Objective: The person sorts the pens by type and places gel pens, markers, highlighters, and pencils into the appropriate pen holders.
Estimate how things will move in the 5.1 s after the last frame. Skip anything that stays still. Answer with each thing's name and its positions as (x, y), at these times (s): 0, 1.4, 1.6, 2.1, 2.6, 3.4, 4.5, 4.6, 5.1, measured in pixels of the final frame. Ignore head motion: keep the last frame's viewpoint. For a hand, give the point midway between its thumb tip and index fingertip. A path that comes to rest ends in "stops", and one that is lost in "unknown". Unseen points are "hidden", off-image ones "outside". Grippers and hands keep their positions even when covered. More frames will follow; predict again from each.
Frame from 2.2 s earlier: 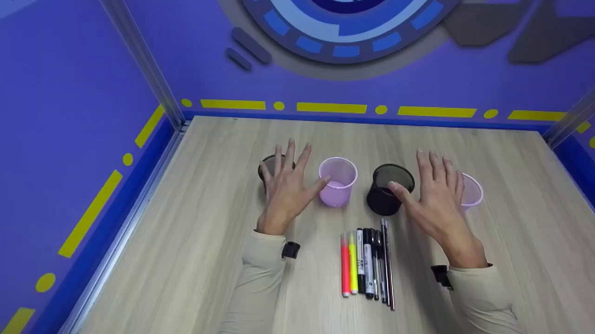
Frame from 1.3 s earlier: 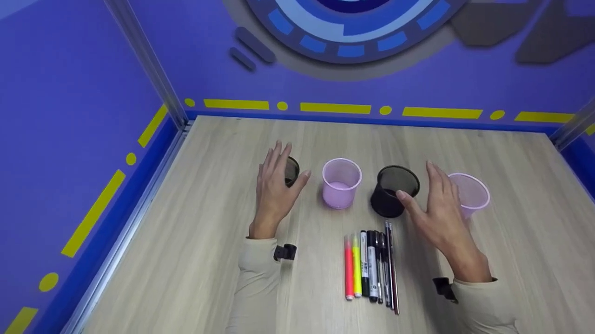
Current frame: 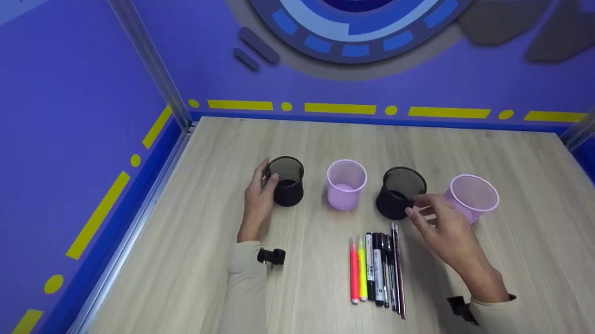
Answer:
red striped pencil: (401, 273) (401, 273) (401, 271) (415, 265) (416, 266) (416, 265) (411, 256) (411, 255) (407, 237)
left hand: (275, 171) (279, 171) (278, 171) (279, 171) (279, 171) (281, 168) (288, 166) stops
right hand: (414, 210) (404, 243) (403, 244) (409, 241) (409, 241) (408, 241) (403, 231) (404, 230) (406, 219)

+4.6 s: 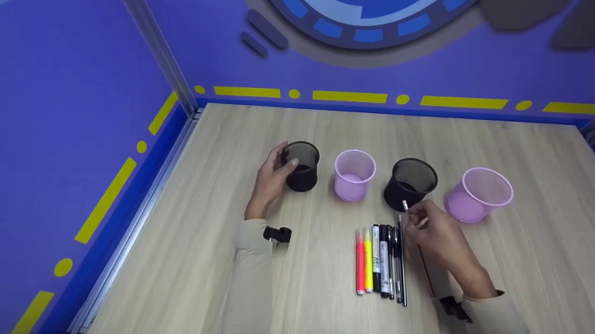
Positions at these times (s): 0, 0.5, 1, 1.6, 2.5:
red striped pencil: (419, 249) (417, 230) (409, 219) (397, 203) (385, 189)
right hand: (413, 223) (416, 212) (410, 201) (402, 187) (393, 174)

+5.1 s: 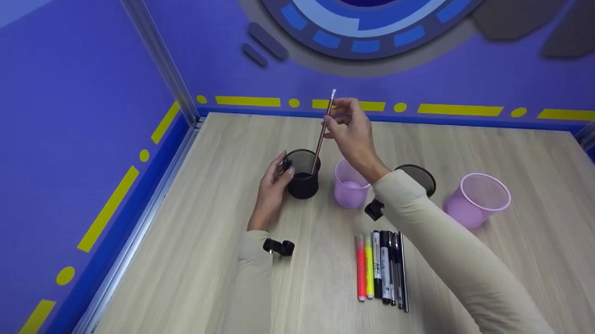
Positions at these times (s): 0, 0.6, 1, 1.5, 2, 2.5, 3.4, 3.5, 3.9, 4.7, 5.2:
red striped pencil: (323, 133) (314, 139) (311, 147) (309, 154) (307, 160) stops
right hand: (331, 115) (319, 123) (315, 132) (313, 140) (312, 147) (312, 147) (311, 147) (312, 147) (313, 148) (327, 165) (338, 180)

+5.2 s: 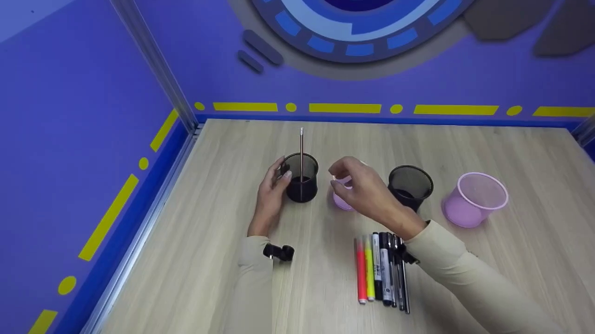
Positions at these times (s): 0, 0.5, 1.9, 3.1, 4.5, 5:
black pencil: (405, 270) (405, 270) (405, 270) (404, 268) (423, 266) (427, 262)
right hand: (335, 182) (344, 194) (374, 223) (400, 235) (410, 243) (412, 241)

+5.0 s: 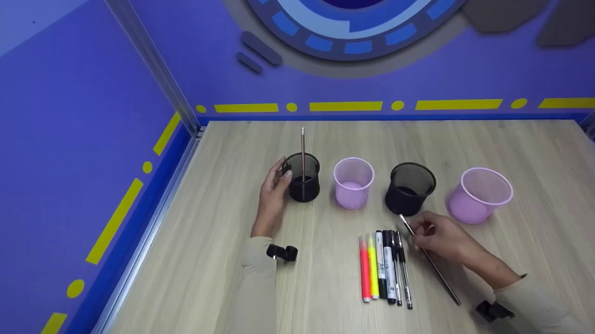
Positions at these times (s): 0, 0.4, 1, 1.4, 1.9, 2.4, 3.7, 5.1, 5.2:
black pencil: (430, 260) (423, 239) (419, 220) (416, 219) (420, 207) (403, 189) (339, 146) (306, 147) (305, 149)
right hand: (416, 238) (418, 222) (429, 216) (417, 227) (423, 214) (406, 198) (342, 153) (309, 151) (309, 153)

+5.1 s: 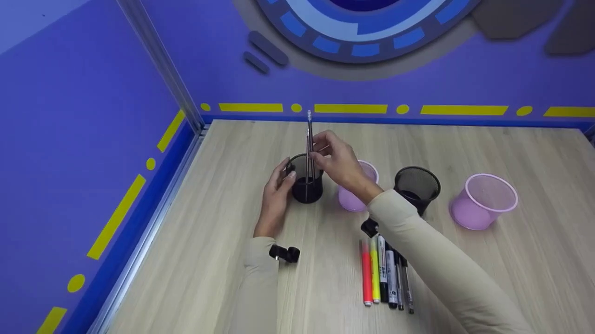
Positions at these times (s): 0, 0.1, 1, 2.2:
black pencil: (311, 148) (310, 150) (308, 162) (293, 168)
right hand: (315, 152) (314, 154) (311, 164) (310, 165)

